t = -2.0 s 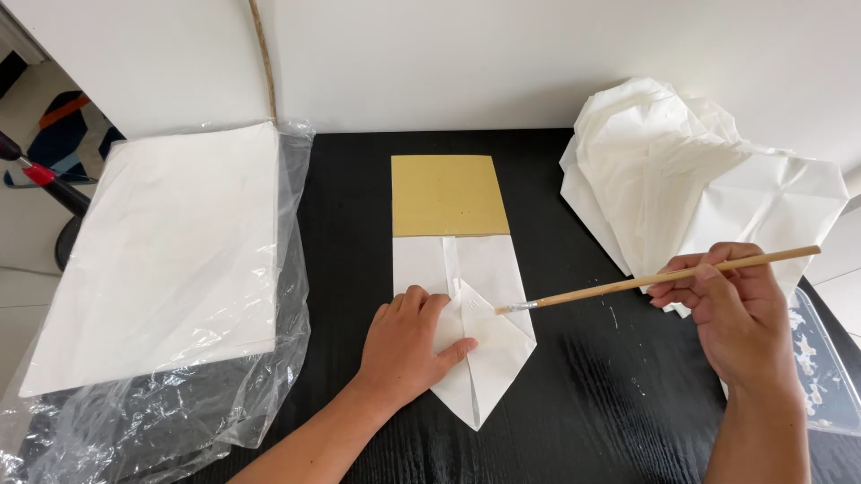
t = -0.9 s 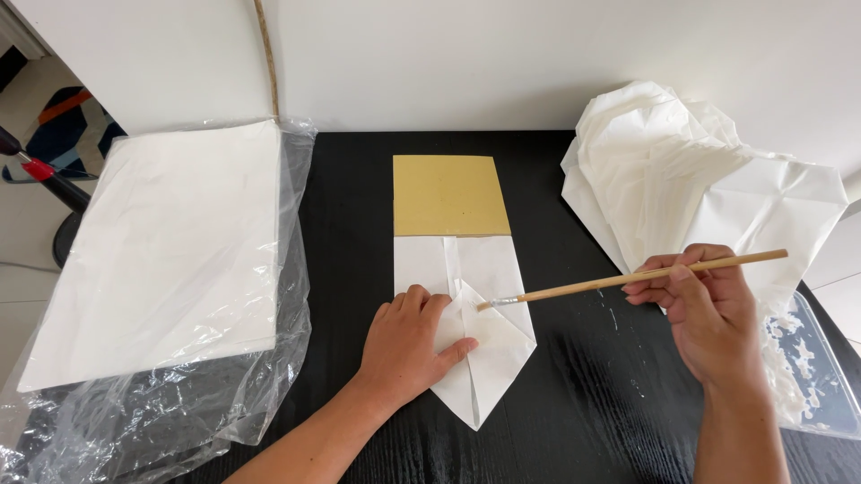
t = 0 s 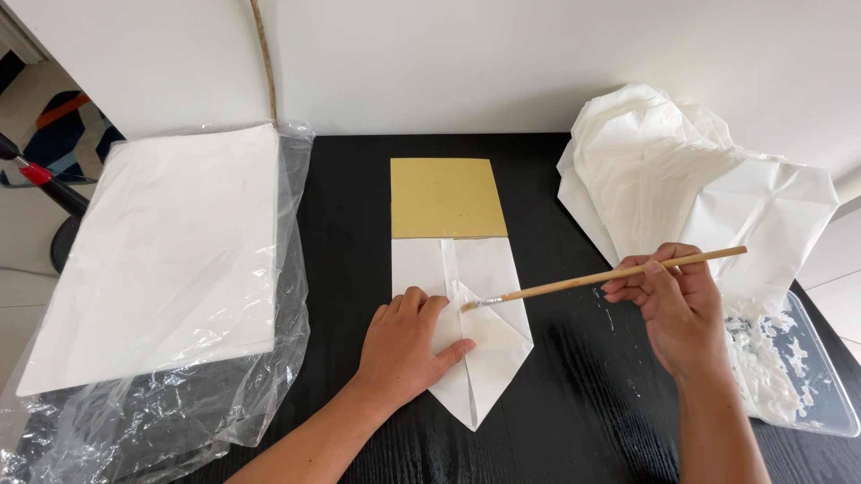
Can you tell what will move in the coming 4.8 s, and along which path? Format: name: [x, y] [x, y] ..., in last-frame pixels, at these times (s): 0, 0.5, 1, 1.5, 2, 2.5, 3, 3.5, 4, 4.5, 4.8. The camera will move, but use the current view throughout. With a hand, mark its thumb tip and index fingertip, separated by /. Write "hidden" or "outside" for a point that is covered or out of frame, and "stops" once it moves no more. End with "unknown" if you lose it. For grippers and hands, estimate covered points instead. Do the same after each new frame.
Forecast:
wooden-handled glue brush: [605, 277] [603, 280] [595, 267] [598, 270] [601, 268] [601, 267] [602, 269] [622, 274] [627, 274] [619, 269] [628, 278]
right hand: [651, 264]/[650, 266] [651, 264]/[649, 264] [647, 258]/[642, 259] [649, 260]/[646, 260] [653, 259]/[651, 259] [653, 259]/[652, 258] [656, 257]/[652, 259] [666, 262]/[664, 264] [673, 262]/[671, 266] stops

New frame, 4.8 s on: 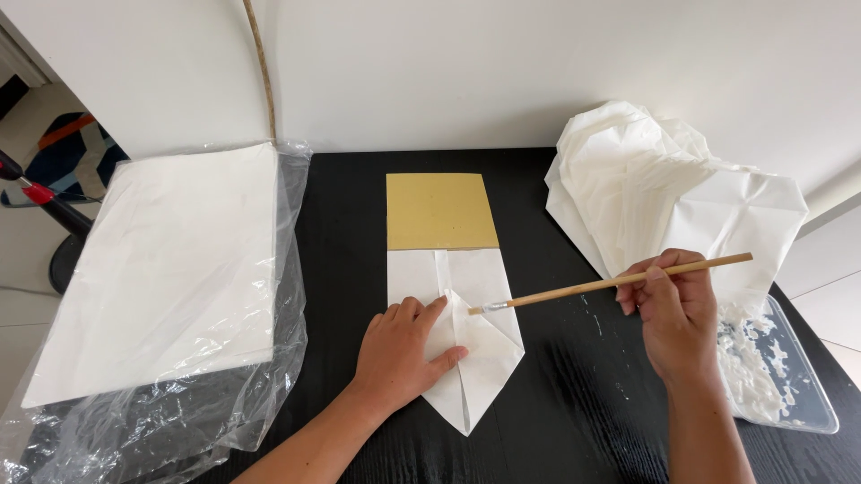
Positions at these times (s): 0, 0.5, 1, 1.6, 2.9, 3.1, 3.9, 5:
wooden-handled glue brush: [612, 282] [607, 283] [580, 287] [570, 288] [564, 296] [580, 291] [578, 294] [593, 288]
right hand: [654, 270]/[653, 271] [658, 270]/[658, 273] [625, 277]/[623, 280] [620, 272]/[612, 275] [600, 273]/[602, 289] [614, 271]/[617, 286] [612, 273]/[616, 284] [628, 267]/[630, 279]

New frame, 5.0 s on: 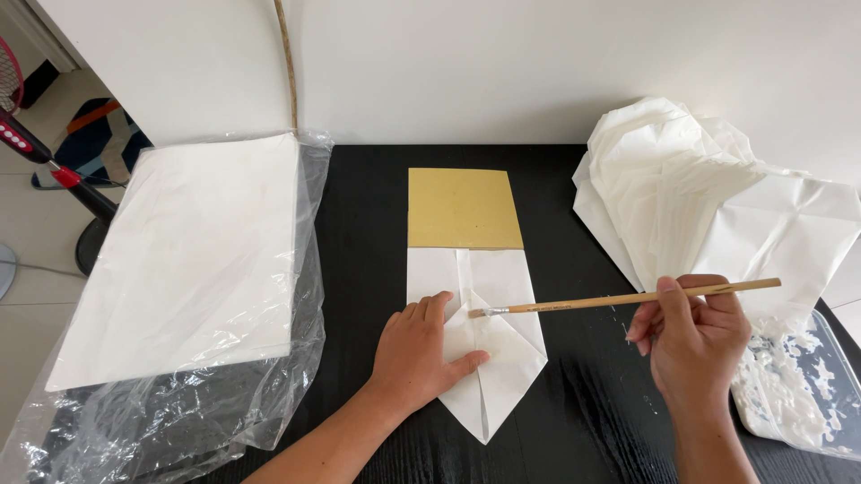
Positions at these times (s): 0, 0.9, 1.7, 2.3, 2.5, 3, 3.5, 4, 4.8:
wooden-handled glue brush: [626, 298] [624, 302] [608, 300] [678, 295] [610, 299] [660, 296] [606, 299] [645, 295] [612, 297]
left hand: [487, 356]/[450, 300] [488, 356]/[449, 300] [488, 355]/[449, 299] [488, 355]/[448, 296] [489, 354]/[448, 296] [488, 355]/[448, 297] [490, 357]/[438, 280] stops
right hand: [665, 278]/[667, 291] [663, 276]/[666, 290] [646, 278]/[647, 285] [714, 273]/[720, 279] [652, 276]/[654, 287] [699, 273]/[705, 283] [646, 278]/[646, 286] [691, 274]/[693, 278] [655, 278]/[653, 283]

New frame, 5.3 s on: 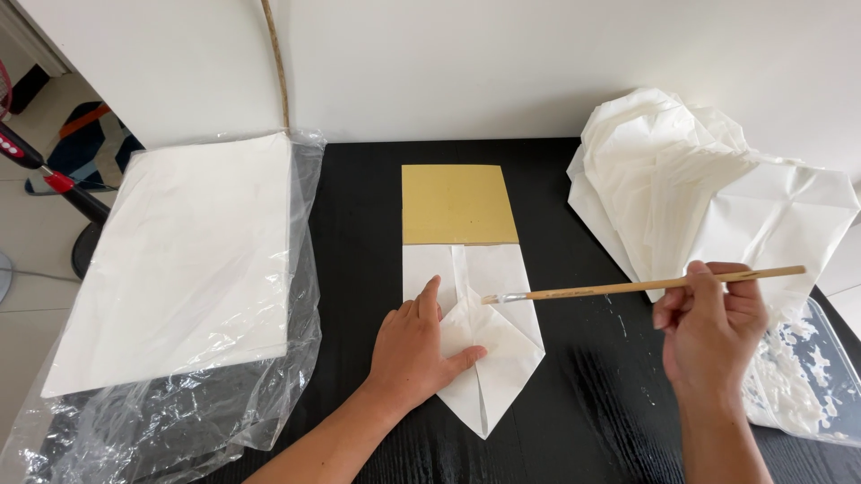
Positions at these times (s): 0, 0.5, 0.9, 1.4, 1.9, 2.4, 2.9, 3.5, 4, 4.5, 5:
wooden-handled glue brush: [644, 285] [717, 286] outside [838, 455] [826, 444] stops
left hand: [487, 352]/[435, 279] [485, 352]/[442, 287] [479, 351]/[449, 311] [486, 356]/[484, 314] [481, 336]/[470, 287] [485, 327]/[471, 268] [475, 334]/[470, 284] [489, 414]/[480, 347] [489, 415]/[486, 350] [479, 376]/[477, 339] [466, 372]/[460, 309]
right hand: [693, 268]/[693, 274] [782, 271]/[785, 283] outside [815, 463]/[854, 459] outside [495, 347]/[500, 312] [490, 336]/[495, 315] [516, 355]/[488, 337] [489, 351]/[499, 334] [474, 380]/[499, 335] [485, 393]/[501, 337]

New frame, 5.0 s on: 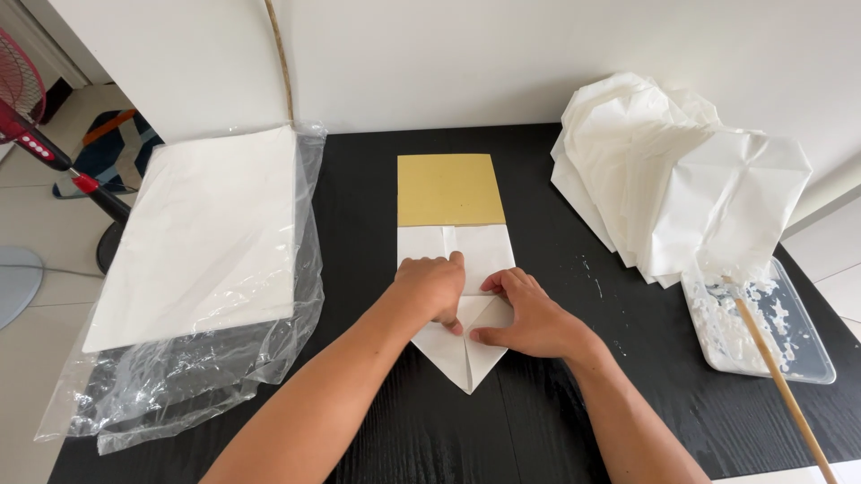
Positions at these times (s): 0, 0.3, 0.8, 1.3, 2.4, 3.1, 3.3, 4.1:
white paper bag with yellow cardboard insert: [456, 258] [455, 259] [457, 261] [453, 281] [454, 339] stops
left hand: [457, 331]/[451, 277] [460, 317]/[456, 278] [475, 369]/[450, 318] [482, 458]/[457, 380] outside [449, 480]/[451, 472] [441, 480]/[447, 429] [457, 433]/[440, 386]
right hand: [471, 343]/[487, 298] [476, 377]/[488, 294] [483, 428]/[506, 332] [450, 477]/[462, 397] outside/[478, 476] outside/[482, 477] [486, 477]/[483, 472] [468, 425]/[499, 445]

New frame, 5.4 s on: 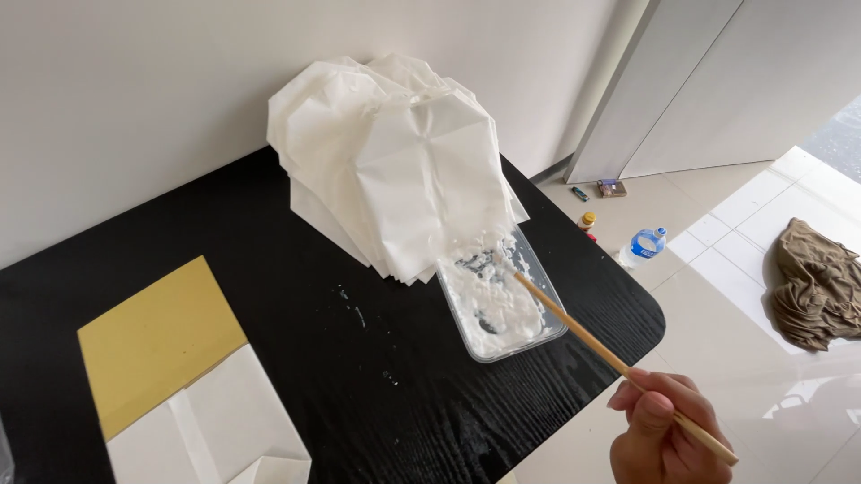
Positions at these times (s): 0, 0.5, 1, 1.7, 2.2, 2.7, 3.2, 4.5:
wooden-handled glue brush: [612, 360] [593, 354] [557, 401] outside outside outside outside outside
right hand: [657, 389]/[636, 372] [644, 375]/[624, 362] [728, 394]/[654, 393] outside/[611, 460] outside outside outside outside

